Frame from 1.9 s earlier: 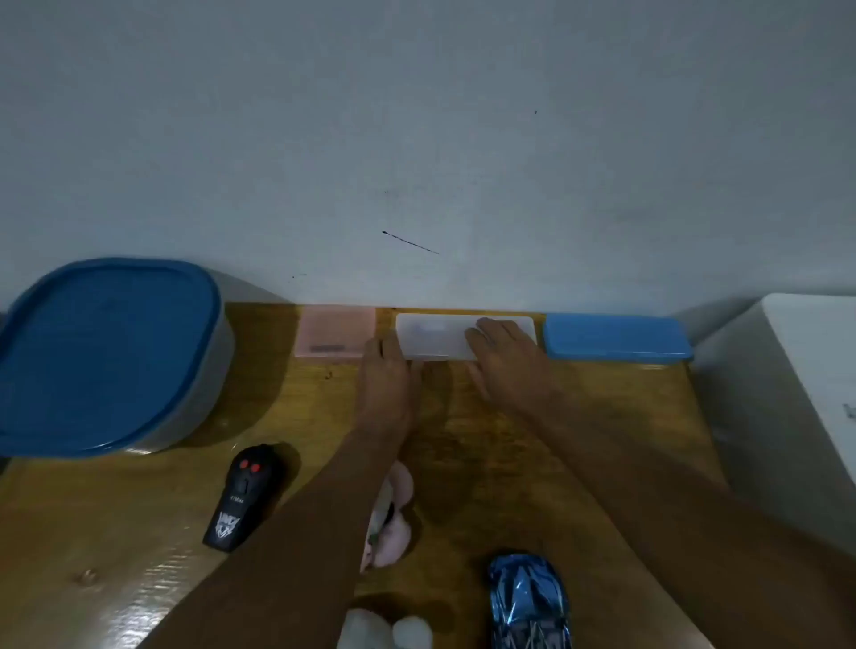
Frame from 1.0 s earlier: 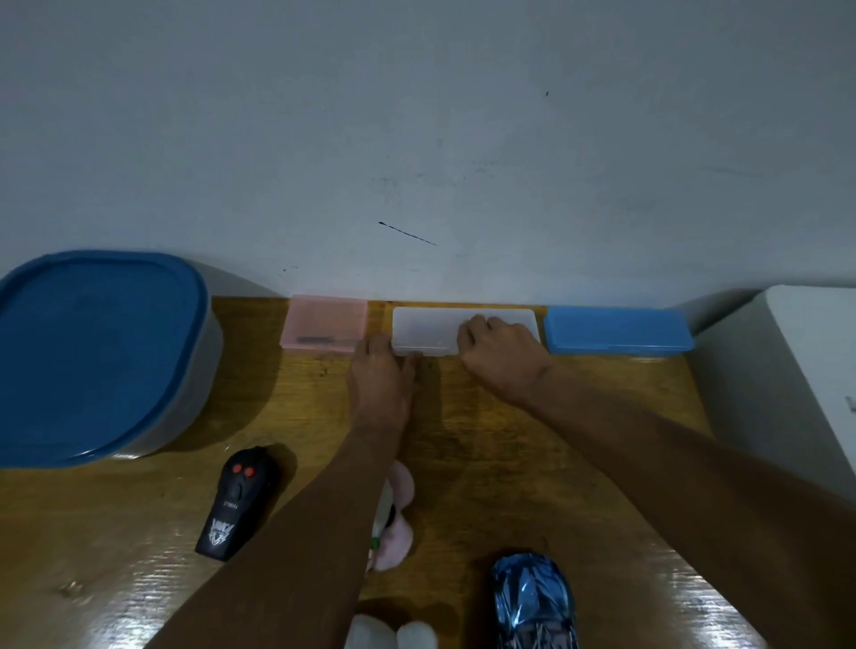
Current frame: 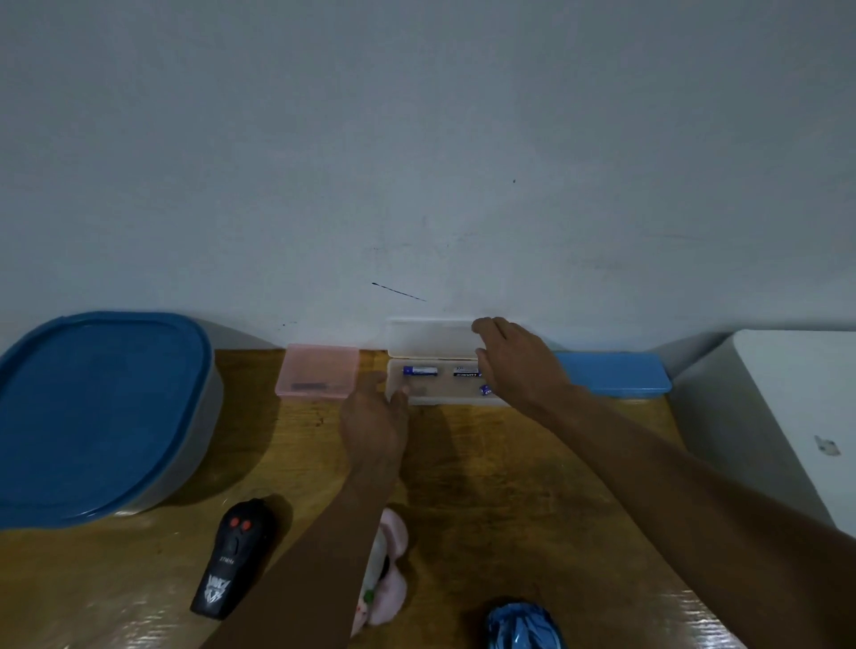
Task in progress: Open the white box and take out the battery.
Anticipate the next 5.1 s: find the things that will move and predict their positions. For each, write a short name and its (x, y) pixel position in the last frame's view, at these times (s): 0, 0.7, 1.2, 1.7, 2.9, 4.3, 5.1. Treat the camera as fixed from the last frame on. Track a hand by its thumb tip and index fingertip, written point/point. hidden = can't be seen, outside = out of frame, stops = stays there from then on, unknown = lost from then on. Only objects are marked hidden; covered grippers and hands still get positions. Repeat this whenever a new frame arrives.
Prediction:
blue and silver battery: (420, 371) (420, 371) (420, 371) (419, 373) (420, 378) (449, 450) (449, 450)
right hand: (484, 353)/(478, 333) (453, 389)/(460, 384) (449, 392)/(461, 386) (437, 378)/(441, 376) (427, 376)/(428, 373) (466, 421)/(466, 410) (519, 346)/(519, 325)

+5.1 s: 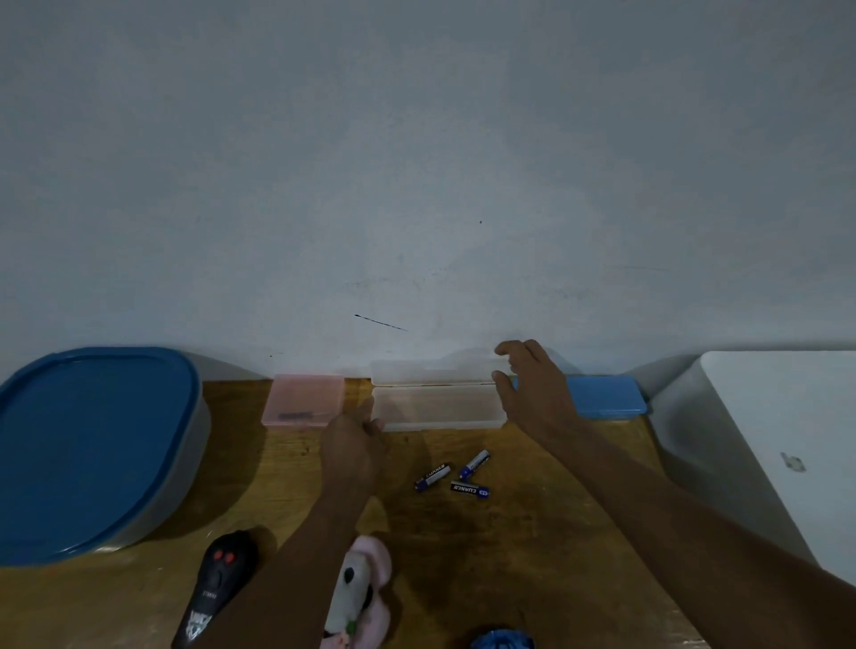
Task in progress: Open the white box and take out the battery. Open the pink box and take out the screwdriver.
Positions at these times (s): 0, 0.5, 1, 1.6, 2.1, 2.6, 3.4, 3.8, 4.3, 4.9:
pink translucent box: (304, 401) (304, 401) (304, 401) (304, 401) (304, 401) (301, 400) (305, 400) (291, 416) (299, 414) (304, 414)
left hand: (377, 419)/(371, 397) (384, 410)/(380, 407) (382, 410)/(370, 390) (368, 419)/(371, 420) (254, 446)/(260, 446) (259, 426)/(274, 419) (267, 427)/(279, 417) (258, 425)/(263, 429) (258, 433)/(272, 446) (257, 435)/(272, 426)
right hand: (497, 372)/(496, 352) (502, 409)/(496, 395) (501, 408)/(496, 409) (496, 415)/(492, 392) (343, 426)/(342, 404) (306, 435)/(314, 421) (317, 425)/(321, 417) (284, 415)/(307, 413) (319, 366)/(327, 356) (309, 403)/(304, 400)

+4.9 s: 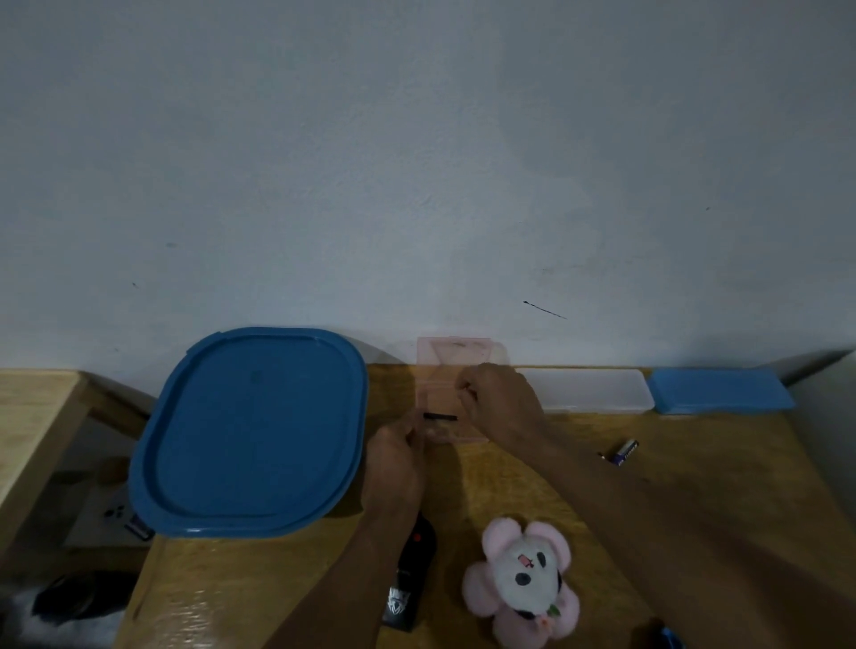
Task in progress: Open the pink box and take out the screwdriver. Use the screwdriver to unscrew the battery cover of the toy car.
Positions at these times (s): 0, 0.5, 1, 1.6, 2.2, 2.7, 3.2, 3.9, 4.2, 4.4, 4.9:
small black screwdriver: (443, 418) (436, 415) (474, 397) (711, 534) outside outside outside outside outside outside outside
blue toy car: (669, 637) (669, 637) (669, 637) (669, 637) (669, 637) outside (612, 622) (653, 642) (680, 617) (696, 614) (716, 599)
left hand: (419, 418)/(426, 410) (419, 413)/(432, 425) (451, 426)/(439, 388) (701, 583)/(641, 509) outside outside outside/(714, 629) outside outside outside outside/(821, 605)
right hand: (465, 388)/(456, 386) (444, 416)/(452, 413) (494, 397)/(482, 398) (751, 557)/(732, 543) outside outside outside outside outside outside outside

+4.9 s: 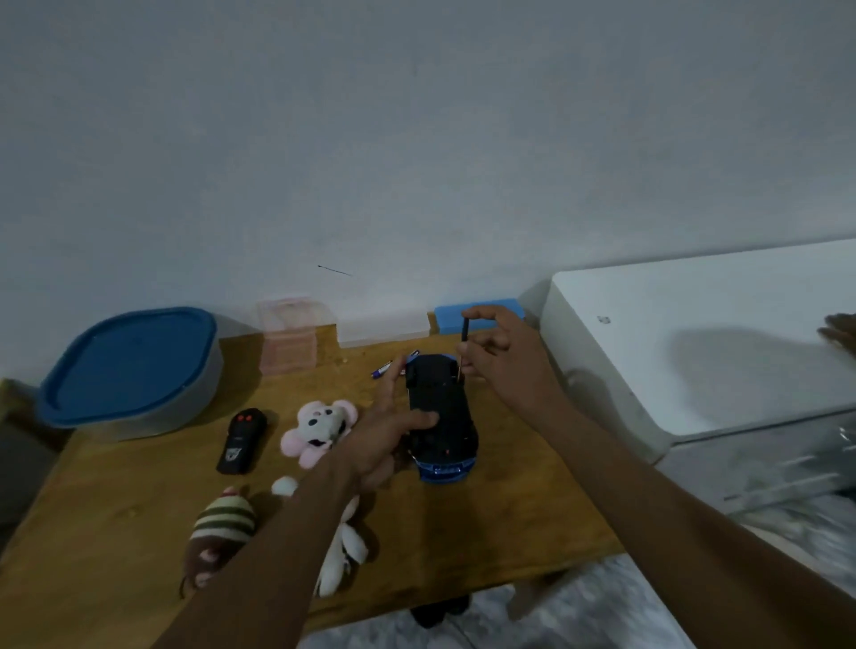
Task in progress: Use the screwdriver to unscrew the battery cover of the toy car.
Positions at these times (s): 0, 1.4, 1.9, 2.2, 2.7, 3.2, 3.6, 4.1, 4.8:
small black screwdriver: (464, 332) (460, 313) (459, 313) (458, 315) (457, 319) (453, 324) (456, 323) (463, 326) (517, 364)
blue toy car: (440, 416) (439, 379) (441, 383) (441, 384) (442, 386) (439, 389) (438, 390) (445, 392) (481, 427)
black battery cover: (440, 407) (442, 374) (444, 377) (444, 377) (445, 381) (442, 385) (441, 385) (448, 388) (492, 421)
left hand: (440, 426)/(416, 357) (442, 398)/(417, 322) (443, 400)/(417, 327) (443, 401)/(416, 327) (445, 406)/(416, 330) (441, 411)/(413, 335) (440, 412)/(412, 336) (448, 413)/(420, 337) (494, 445)/(465, 370)
right hand: (462, 345)/(463, 316) (458, 316)/(458, 297) (454, 315)/(450, 297) (455, 316)/(448, 294) (454, 319)/(445, 298) (453, 325)/(442, 304) (449, 322)/(442, 303) (459, 328)/(450, 304) (508, 365)/(495, 333)

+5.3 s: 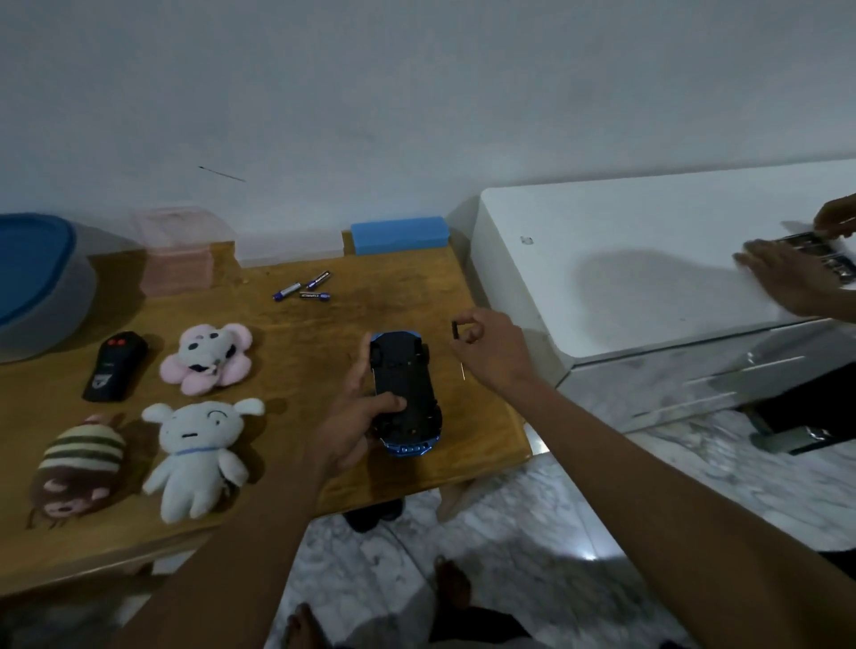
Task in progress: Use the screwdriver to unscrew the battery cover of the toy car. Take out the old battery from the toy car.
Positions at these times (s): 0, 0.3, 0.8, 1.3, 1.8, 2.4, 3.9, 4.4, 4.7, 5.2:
small black screwdriver: (456, 335) (472, 389) (478, 395) (477, 401) (466, 418) stops
blue toy car: (404, 393) (409, 399) (411, 400) (400, 395) (374, 375) (359, 362) (365, 366) (370, 375) (374, 386) (374, 386)
black battery cover: (404, 385) (411, 390) (413, 391) (401, 386) (373, 365) (350, 354) (354, 354) (437, 348) (449, 408) (441, 419)
left hand: (405, 409)/(378, 335) (412, 412)/(381, 344) (414, 413)/(381, 345) (403, 409)/(371, 340) (374, 392)/(344, 316) (363, 406)/(335, 295) (365, 410)/(337, 301) (370, 417)/(341, 320) (375, 427)/(348, 334) (378, 426)/(346, 335)
right hand: (453, 340)/(451, 319) (467, 399)/(468, 382) (471, 406)/(472, 390) (465, 403)/(473, 387) (384, 340)/(383, 324) (362, 336)/(345, 316) (379, 324)/(355, 318) (457, 328)/(438, 325) (467, 380)/(445, 389) (454, 397)/(432, 382)

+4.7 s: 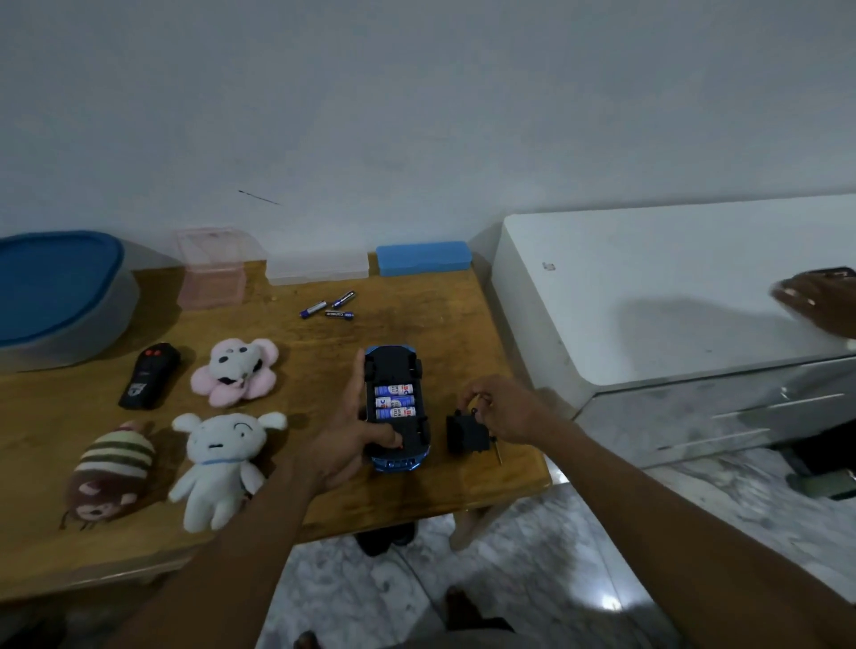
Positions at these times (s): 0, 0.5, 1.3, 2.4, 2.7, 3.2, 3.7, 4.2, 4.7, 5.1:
blue toy car: (395, 407) (394, 406) (384, 378) (374, 381) (380, 377) (388, 381) (386, 410) (385, 392) (373, 372) (369, 371)
black battery cover: (468, 432) (459, 443) (453, 446) stops
blue, white and red battery: (393, 389) (393, 389) (382, 360) (367, 359) (374, 354) (414, 345) hidden hidden hidden hidden
blue, white and red battery: (395, 401) (394, 400) (382, 371) (372, 374) (377, 371) (386, 373) (379, 404) (432, 357) hidden hidden
blue, white and red battery: (395, 412) (394, 412) (385, 382) (374, 385) (380, 381) (389, 385) (386, 391) (384, 397) (376, 377) (367, 374)
left hand: (394, 448)/(371, 354) (396, 447)/(369, 355) (384, 415)/(356, 323) (376, 421)/(345, 324) (379, 416)/(351, 321) (385, 422)/(369, 324) (381, 443)/(381, 342) (380, 434)/(365, 334) (383, 411)/(334, 320) (375, 410)/(328, 319)
right hand: (486, 405)/(464, 413) (472, 421)/(451, 405) (408, 343)/(401, 353) (383, 357)/(388, 353) (374, 349)/(383, 344) (390, 350)/(385, 347) (373, 389)/(354, 388) (410, 328)/(409, 338) (397, 350)/(399, 372) (384, 364)/(395, 368)

